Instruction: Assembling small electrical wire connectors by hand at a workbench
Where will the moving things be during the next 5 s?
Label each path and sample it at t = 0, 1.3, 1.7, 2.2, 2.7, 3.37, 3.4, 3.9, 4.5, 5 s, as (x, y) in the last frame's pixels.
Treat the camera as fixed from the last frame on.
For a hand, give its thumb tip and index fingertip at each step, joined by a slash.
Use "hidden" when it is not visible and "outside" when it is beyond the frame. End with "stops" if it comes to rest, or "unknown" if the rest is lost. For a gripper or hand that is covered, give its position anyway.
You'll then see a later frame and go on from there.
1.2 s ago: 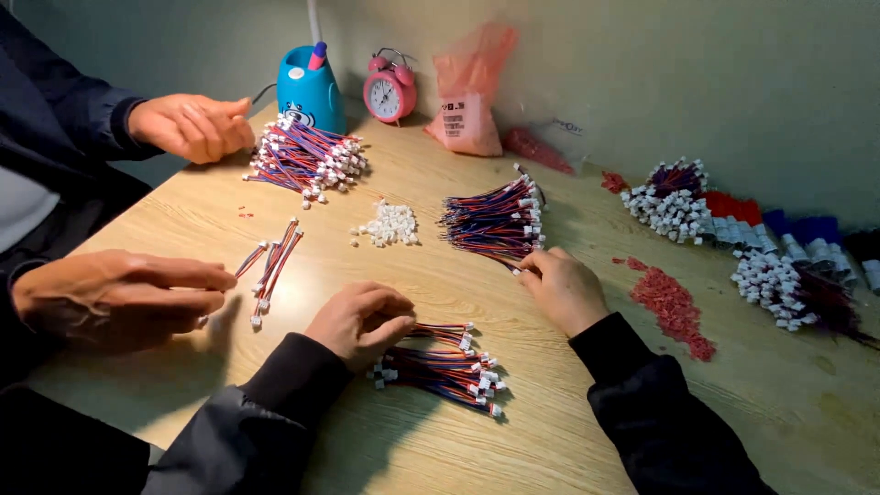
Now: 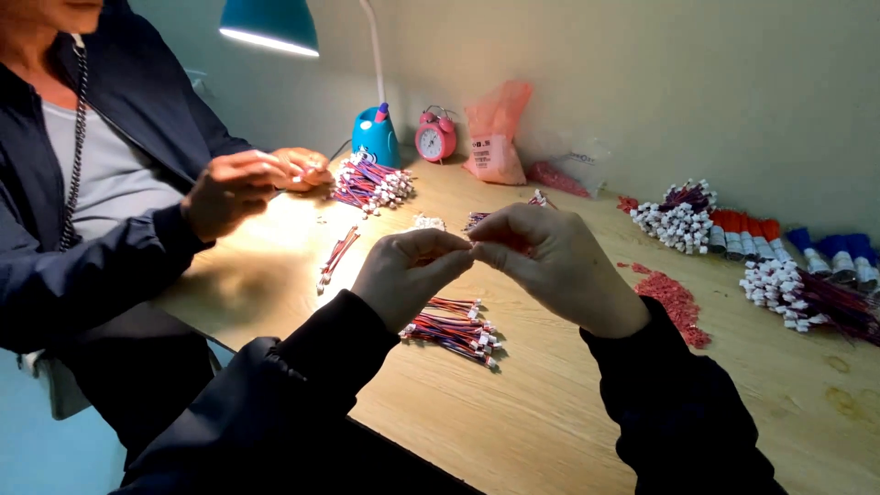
red and blue wire lead with white plug: (476, 247) (441, 254) (439, 256) (442, 255) (441, 253) (441, 252) (441, 251) (437, 251) (437, 258) (439, 262)
left hand: (472, 258)/(470, 251) (432, 266)/(434, 260) (433, 261)/(432, 261) (430, 259)/(432, 263) (419, 251)/(421, 247) (397, 241)/(399, 243) (396, 241)/(399, 243) (423, 254)/(425, 250) (427, 263)/(432, 260) (426, 264)/(431, 261)
right hand: (472, 246)/(473, 234) (445, 253)/(444, 255) (444, 254)/(443, 258) (444, 250)/(445, 252) (444, 260)/(445, 261) (447, 257)/(447, 260) (447, 257)/(448, 260) (443, 254)/(442, 256) (442, 263)/(444, 265) (440, 261)/(442, 263)

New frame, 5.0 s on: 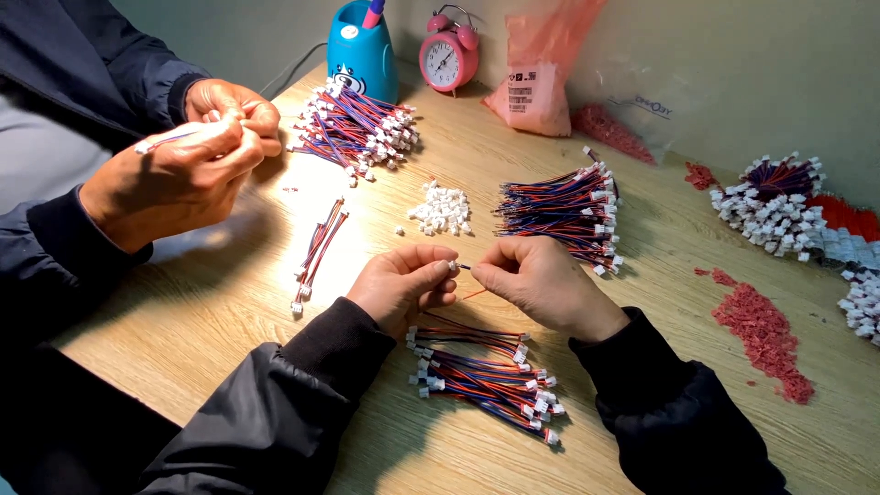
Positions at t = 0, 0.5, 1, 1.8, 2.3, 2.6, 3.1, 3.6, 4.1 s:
red and blue wire lead with white plug: (469, 268) (469, 271) (465, 267) (458, 262) (465, 259) (466, 259) (465, 261) (460, 239) (481, 316)
left hand: (449, 266)/(452, 256) (452, 270)/(455, 259) (452, 265)/(453, 255) (445, 257)/(448, 248) (448, 259)/(452, 251) (449, 259)/(451, 251) (450, 260)/(453, 251) (408, 242)/(409, 229) (434, 306)/(441, 301)
right hand: (476, 275)/(478, 276) (475, 275)/(481, 281) (474, 271)/(474, 277) (462, 266)/(460, 263) (468, 264)/(475, 269) (471, 264)/(477, 269) (469, 264)/(476, 269) (539, 227)/(537, 218) (598, 291)/(601, 279)

